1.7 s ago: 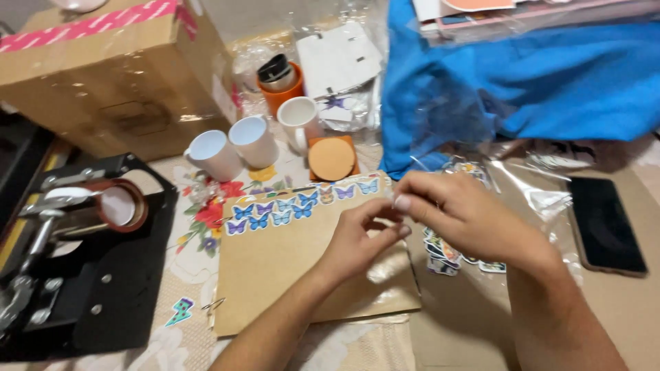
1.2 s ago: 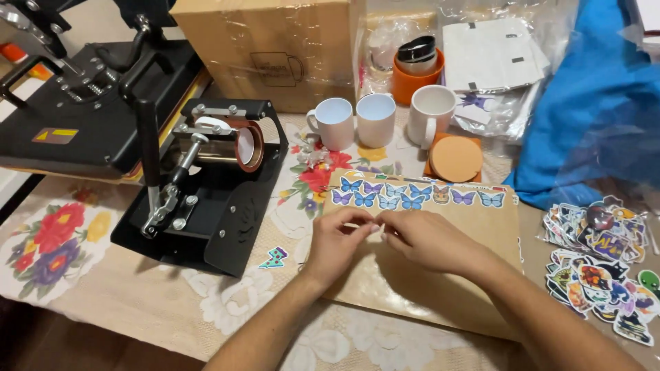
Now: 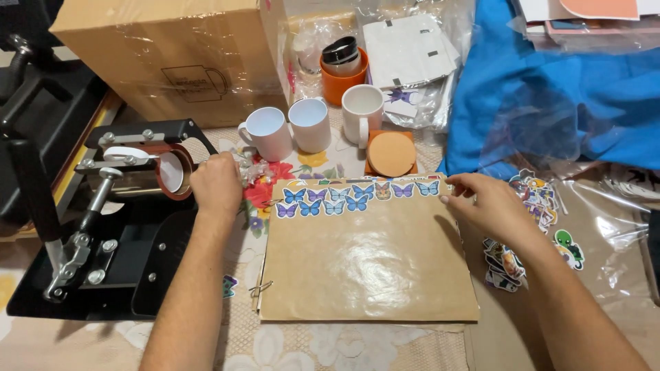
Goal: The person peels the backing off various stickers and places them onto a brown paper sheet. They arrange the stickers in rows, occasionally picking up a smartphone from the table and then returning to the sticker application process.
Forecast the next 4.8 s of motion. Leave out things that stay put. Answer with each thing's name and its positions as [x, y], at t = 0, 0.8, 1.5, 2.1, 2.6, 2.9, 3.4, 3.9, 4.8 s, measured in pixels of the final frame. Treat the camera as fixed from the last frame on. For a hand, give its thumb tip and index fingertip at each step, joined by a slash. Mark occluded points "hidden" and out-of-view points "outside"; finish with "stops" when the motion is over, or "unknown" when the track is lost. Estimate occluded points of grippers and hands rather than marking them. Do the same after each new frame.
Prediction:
blue butterfly sticker: [357, 203] [357, 203] [357, 203] [357, 203] [357, 203] [362, 188] [359, 189] [350, 215] [361, 222]
left hand: [228, 168]/[227, 170] [222, 168]/[226, 167] [238, 164]/[231, 167] [366, 225]/[362, 182] [363, 211]/[361, 181] [368, 206]/[366, 187] [358, 204]/[356, 207] [351, 226]/[355, 229] [356, 224]/[359, 218]
right hand: [444, 199]/[445, 185] [370, 210]/[365, 192] [367, 212]/[369, 195] [387, 209]/[390, 185] [368, 189]/[362, 175] [371, 184]/[360, 167] [366, 196]/[362, 181] [358, 182]/[357, 174] [370, 229]/[371, 219]

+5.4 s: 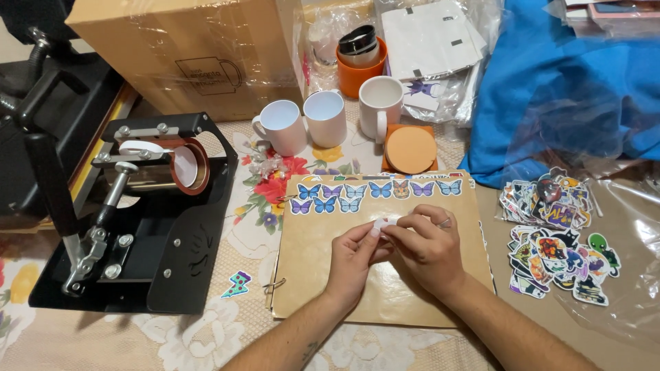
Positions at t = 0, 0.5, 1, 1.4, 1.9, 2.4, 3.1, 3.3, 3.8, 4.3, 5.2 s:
blue butterfly sticker: [383, 225] [381, 230] [383, 229] [381, 231] [380, 234] [379, 239] [381, 238] [381, 236] [384, 236] [386, 236] [556, 255]
left hand: [378, 231]/[389, 225] [378, 232]/[385, 226] [378, 231]/[388, 223] [379, 233]/[387, 228] [367, 225]/[378, 230] [378, 233]/[381, 241] [377, 232]/[381, 239] [376, 232]/[381, 239] [376, 231]/[382, 239] [376, 231]/[383, 238] [553, 272]/[561, 261]
right hand: [385, 233]/[386, 227] [395, 228]/[393, 233] [383, 235]/[385, 229] [391, 230]/[391, 233] [390, 227]/[392, 230] [391, 232]/[391, 237] [394, 231]/[393, 238] [395, 231]/[395, 237] [399, 229]/[397, 237] [401, 227]/[399, 236] outside

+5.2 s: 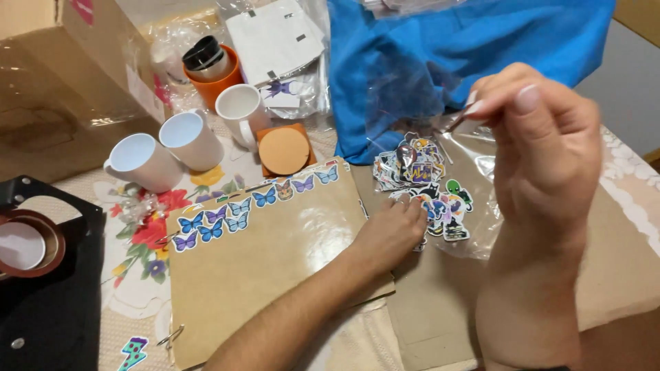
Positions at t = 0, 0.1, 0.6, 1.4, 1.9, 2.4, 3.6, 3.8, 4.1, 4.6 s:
blue butterfly sticker: [211, 231] [211, 231] [211, 231] [211, 231] [211, 231] [211, 231] [205, 230] [203, 230] [199, 222] [220, 268]
left hand: [417, 224]/[420, 213] [417, 222]/[422, 193] [274, 227]/[265, 208] [186, 236]/[176, 202] [225, 260]/[173, 194] [211, 258]/[147, 193] [213, 259]/[152, 193] [213, 259]/[153, 193] [198, 252]/[155, 192] [198, 280]/[173, 233]
right hand: [518, 93]/[476, 113] [473, 100]/[432, 121] [268, 222]/[252, 227] [246, 223]/[236, 207] [254, 229]/[251, 214] [223, 237]/[218, 216] [214, 219]/[211, 212] [211, 218]/[209, 213] [213, 212]/[200, 204] [255, 286]/[231, 277]

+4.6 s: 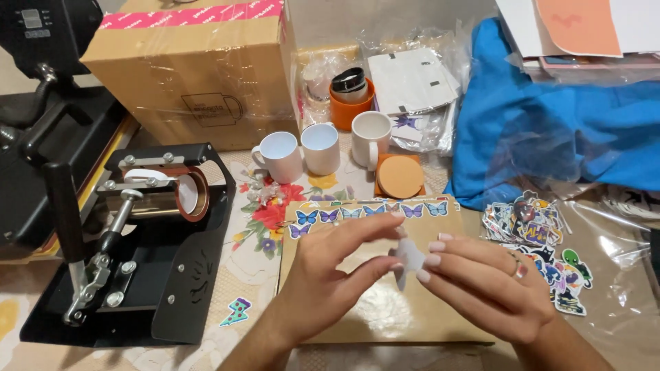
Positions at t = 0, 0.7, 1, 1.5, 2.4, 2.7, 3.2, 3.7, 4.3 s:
blue butterfly sticker: [408, 258] [420, 240] [421, 234] [430, 224] [449, 215] [462, 207] [565, 213] [539, 261] [479, 252]
left hand: [397, 262]/[396, 217] [415, 265]/[383, 198] [409, 254]/[367, 189] [394, 240]/[366, 187] [403, 247]/[375, 181] [394, 241]/[370, 179] [390, 245]/[386, 225] [359, 219]/[364, 212] [276, 216]/[256, 160]
right hand: [439, 282]/[422, 267] [420, 254]/[419, 263] [420, 252]/[420, 257] [426, 245]/[424, 257] [424, 248]/[422, 261] [434, 244]/[431, 258] [573, 219]/[569, 234] [535, 263]/[549, 282] [341, 251]/[348, 248]

